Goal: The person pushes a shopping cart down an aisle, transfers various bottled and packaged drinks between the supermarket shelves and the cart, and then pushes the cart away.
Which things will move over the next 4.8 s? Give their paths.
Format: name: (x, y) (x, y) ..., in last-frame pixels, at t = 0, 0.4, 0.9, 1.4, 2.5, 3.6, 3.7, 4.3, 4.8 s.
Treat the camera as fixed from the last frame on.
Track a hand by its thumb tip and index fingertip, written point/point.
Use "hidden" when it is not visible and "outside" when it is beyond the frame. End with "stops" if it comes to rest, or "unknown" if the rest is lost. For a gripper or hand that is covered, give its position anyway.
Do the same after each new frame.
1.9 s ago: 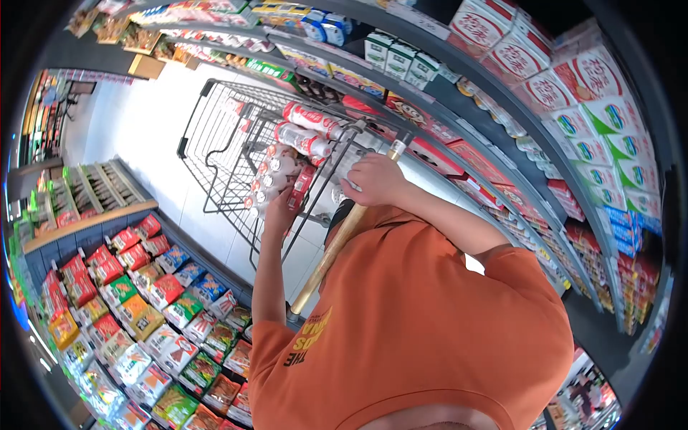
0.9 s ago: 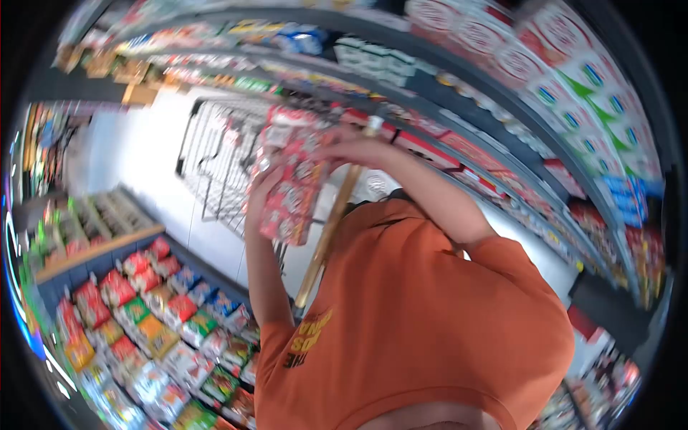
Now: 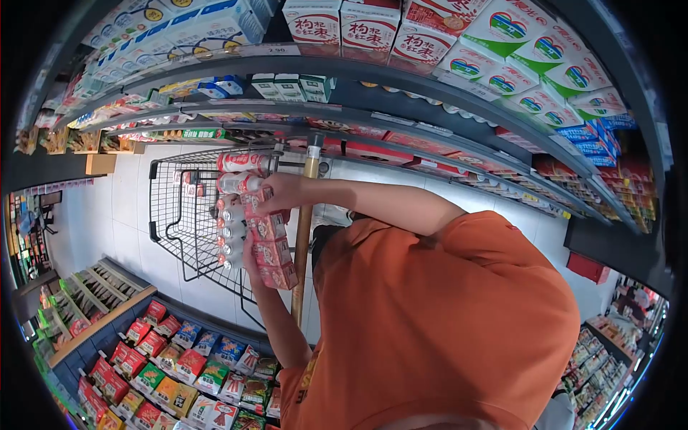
wire shopping cart with gold handle: (226, 220) (226, 220) (226, 220) (226, 220) (226, 220) (262, 248) (264, 246) (281, 249) (291, 247)
red multipack of drink cartons: (269, 239) (279, 231) (362, 213) (496, 178) (518, 152) stops
four-pack of white and green AD bottles: (232, 236) (232, 236) (232, 236) (232, 236) (232, 236) (232, 236) (232, 236) (296, 258) (291, 242)
left hand: (246, 234)/(259, 223) (255, 229)/(268, 217) (348, 258)/(330, 211) (500, 174)/(489, 159) (515, 158)/(510, 140) (348, 273)/(343, 277) (362, 285)/(356, 282) (331, 268)/(313, 262) (304, 266)/(289, 259)
right hand: (252, 217)/(257, 212) (267, 203)/(272, 206) (414, 200)/(397, 182) (532, 187)/(528, 178) (542, 168)/(552, 161) (385, 208)/(380, 201) (362, 229)/(358, 220) (385, 242)/(393, 239) (389, 235)/(394, 232)

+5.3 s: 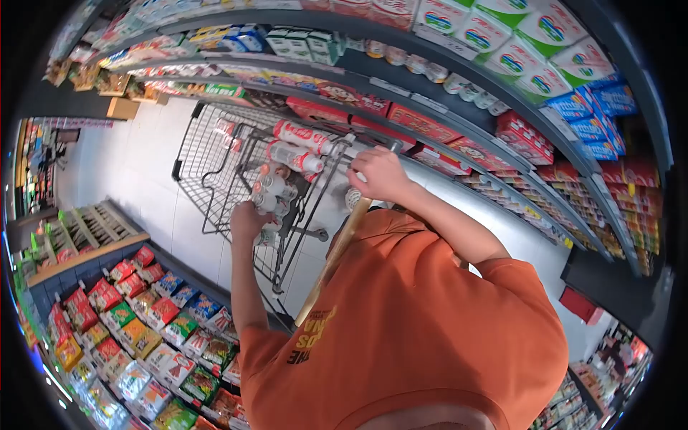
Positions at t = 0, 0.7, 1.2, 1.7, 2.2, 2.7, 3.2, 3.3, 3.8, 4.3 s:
wire shopping cart with gold handle: (263, 183) (279, 154) (279, 154) (279, 154) (279, 154) (279, 154) (259, 171) (254, 173) (248, 155) (248, 155)
four-pack of white and green AD bottles: (269, 202) (432, 166) (483, 154) (482, 108) stops
four-pack of orange-capped cartoon bottles: (260, 183) (260, 183) (260, 183) (260, 183) (260, 183) (260, 183) (260, 183) (260, 183) (260, 183) (261, 161)
left hand: (273, 219)/(257, 213) (373, 132)/(390, 133) (458, 151)/(453, 135) (456, 106)/(449, 83) (466, 106)/(456, 92) (463, 131)/(459, 104) (353, 175)/(342, 159) (340, 184)/(323, 168) (282, 176)/(273, 171) (268, 175)/(250, 163)
right hand: (352, 175)/(359, 173) (464, 163)/(446, 157) (500, 165)/(505, 146) (500, 122)/(513, 113) (504, 117)/(509, 117) (495, 144)/(508, 131) (419, 170)/(418, 166) (413, 163)/(412, 159) (391, 163)/(389, 158) (411, 177)/(411, 173)

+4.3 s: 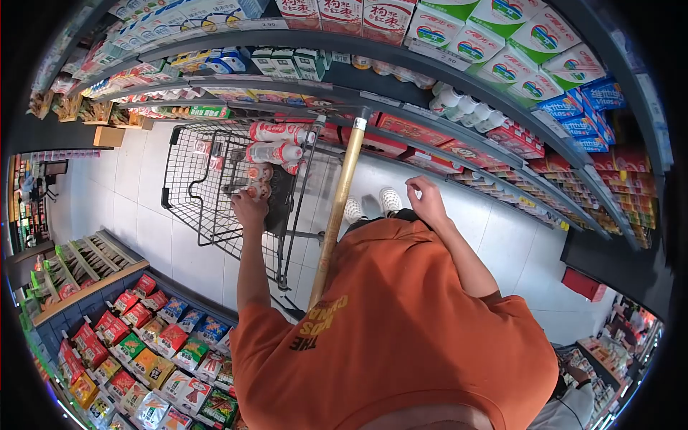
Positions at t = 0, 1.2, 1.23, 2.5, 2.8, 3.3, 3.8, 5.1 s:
wire shopping cart with gold handle: (247, 191) (247, 191) (247, 191) (247, 191) (247, 191) (247, 191) (244, 184) (224, 186)
four-pack of orange-capped cartoon bottles: (256, 183) (391, 186) (394, 185) (383, 80) (390, 84) stops
left hand: (264, 196)/(245, 186) (336, 177)/(357, 170) (348, 183)/(361, 172) (361, 76)/(349, 58) (368, 77)/(358, 63) (339, 98)/(323, 78) (309, 187)/(294, 165) (285, 186)/(271, 172)
right hand: (410, 188)/(409, 184) (431, 171)/(420, 166) (434, 172)/(423, 168) (415, 88)/(424, 82) (418, 91)/(424, 84) (344, 166)/(343, 157) (313, 195)/(321, 193) (285, 201)/(300, 193)

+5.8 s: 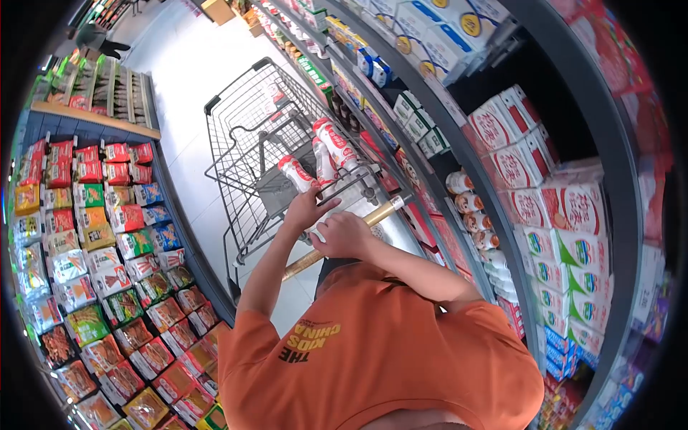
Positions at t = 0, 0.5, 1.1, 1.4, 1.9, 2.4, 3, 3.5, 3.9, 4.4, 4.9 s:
wire shopping cart with gold handle: (282, 163) (251, 138) (224, 112) (223, 105) (223, 87) (221, 70) (198, 54) (182, 45) (176, 42) (173, 35) (171, 29)
left hand: (336, 200)/(319, 197) (308, 173)/(294, 168) (278, 139)/(270, 137) (277, 139)/(270, 138) (270, 118)/(263, 118) (261, 95)/(254, 97) (234, 68)/(230, 73) (212, 52)/(210, 59) (204, 45)/(202, 51) (197, 34)/(195, 40) (192, 26)/(191, 31)
right hand: (316, 236)/(329, 235) (282, 199)/(293, 200) (249, 158)/(260, 157) (250, 155)/(259, 155) (243, 131)/(253, 131) (232, 103)/(243, 102) (210, 71)/(217, 71) (189, 55)/(196, 53) (184, 48)/(189, 46) (181, 34)/(185, 32) (179, 27)/(182, 26)

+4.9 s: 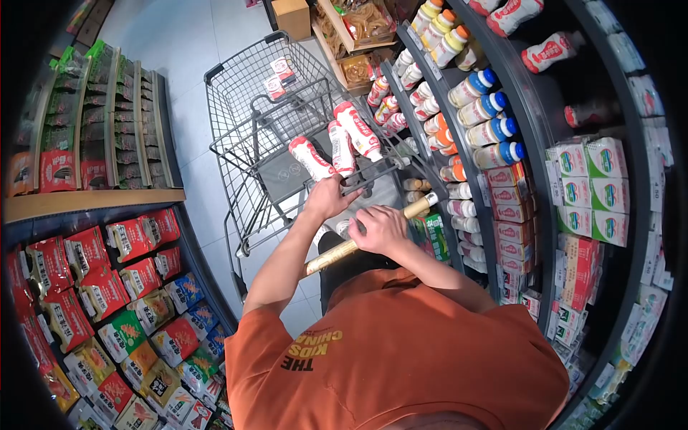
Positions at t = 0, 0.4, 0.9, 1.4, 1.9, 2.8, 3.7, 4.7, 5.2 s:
wire shopping cart with gold handle: (288, 148) (277, 119) (259, 78) (254, 58) (254, 64) (260, 64) (279, 57) (276, 69) (277, 68)
white and red yogurt drink bottle: (312, 159) (312, 159) (312, 159) (312, 159) (312, 159) (270, 74) (377, 77) (533, 25) (532, 27)
left hand: (360, 192)/(341, 185) (341, 160)/(325, 156) (315, 120)/(305, 116) (306, 96)/(297, 93) (314, 104)/(300, 102) (268, 63)/(281, 68) (333, 80)/(348, 81) (343, 154)/(351, 135) (344, 153)/(351, 136)
right hand: (352, 220)/(363, 222) (331, 183)/(344, 184) (301, 127)/(313, 130) (288, 97)/(299, 100) (292, 112)/(305, 115) (294, 117)/(304, 94) (359, 83)/(376, 66) (518, 22)/(547, 25) (516, 19)/(526, 20)

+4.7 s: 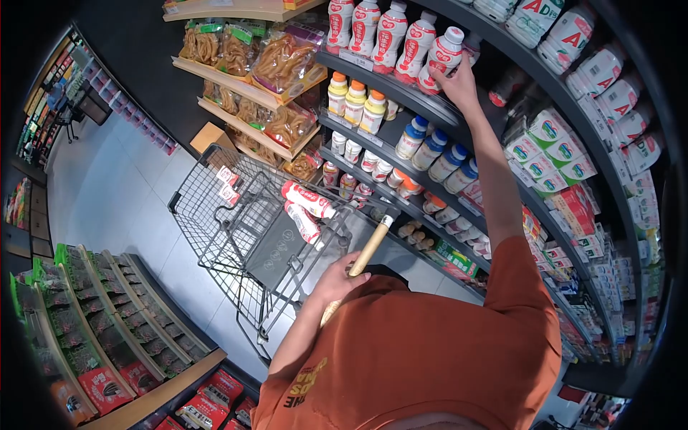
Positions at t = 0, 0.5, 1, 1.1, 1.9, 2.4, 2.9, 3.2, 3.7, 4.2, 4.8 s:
white and red yogurt drink bottle: (308, 200) (308, 200) (308, 200) (308, 200) (308, 200) (308, 200) (303, 194) (302, 193) (317, 186) (379, 186) (468, 89)
left hand: (368, 276)/(360, 254) (369, 275)/(361, 255) (369, 274)/(363, 255) (369, 273)/(363, 255) (370, 274)/(364, 256) (367, 274)/(360, 256) (366, 276)/(362, 257) (365, 276)/(360, 258) (306, 239)/(325, 245) (358, 223)/(358, 197) (387, 260)/(378, 224)
right hand: (429, 69)/(450, 50) (425, 66)/(429, 55) (425, 68)/(425, 55) (426, 68)/(425, 55) (425, 75)/(432, 62) (442, 88)/(457, 83) (318, 217)/(317, 191) (317, 217)/(315, 191) (331, 199)/(324, 174) (402, 206)/(396, 167) (465, 97)/(479, 76)

